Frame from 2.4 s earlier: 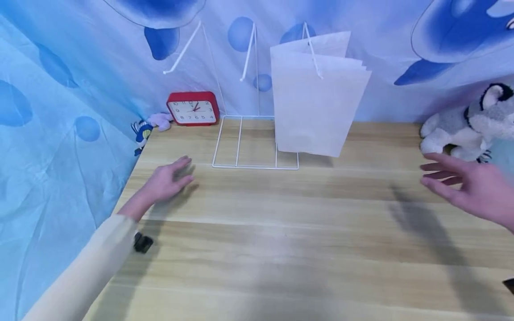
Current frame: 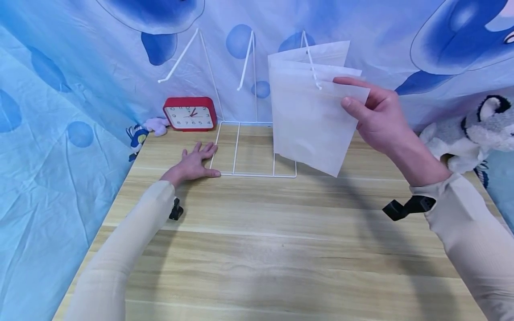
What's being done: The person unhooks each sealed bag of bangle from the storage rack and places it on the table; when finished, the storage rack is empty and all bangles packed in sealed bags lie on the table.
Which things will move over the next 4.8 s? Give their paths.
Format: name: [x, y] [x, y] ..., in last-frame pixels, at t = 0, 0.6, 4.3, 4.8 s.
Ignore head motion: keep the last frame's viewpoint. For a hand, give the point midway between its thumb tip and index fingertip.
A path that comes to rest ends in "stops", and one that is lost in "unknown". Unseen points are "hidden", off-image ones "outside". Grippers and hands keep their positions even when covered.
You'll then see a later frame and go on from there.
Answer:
right hand: [335, 88] [347, 86] unknown

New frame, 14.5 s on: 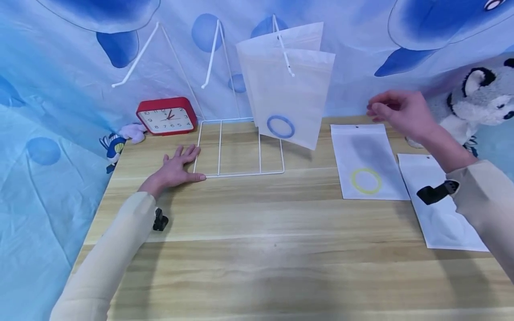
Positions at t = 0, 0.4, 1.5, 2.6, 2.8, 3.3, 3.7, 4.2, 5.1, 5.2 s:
sealed bag with blue bangle: [291, 96] [291, 96] [291, 100] [299, 124] [308, 137] [323, 173] [324, 207] [313, 204] [314, 218] [314, 218]
right hand: [367, 104] [338, 81] [310, 56] [337, 73] [347, 86] [365, 133] [359, 163] [331, 154] [325, 168] [324, 169]

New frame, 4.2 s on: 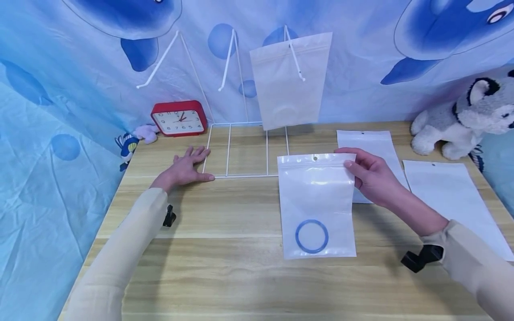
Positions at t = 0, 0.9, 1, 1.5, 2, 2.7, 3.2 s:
sealed bag with blue bangle: [317, 205] [319, 219] [318, 219] [319, 222] [319, 227] stops
right hand: [336, 157] [330, 171] [329, 172] [325, 175] [324, 179] [337, 75] [322, 43]

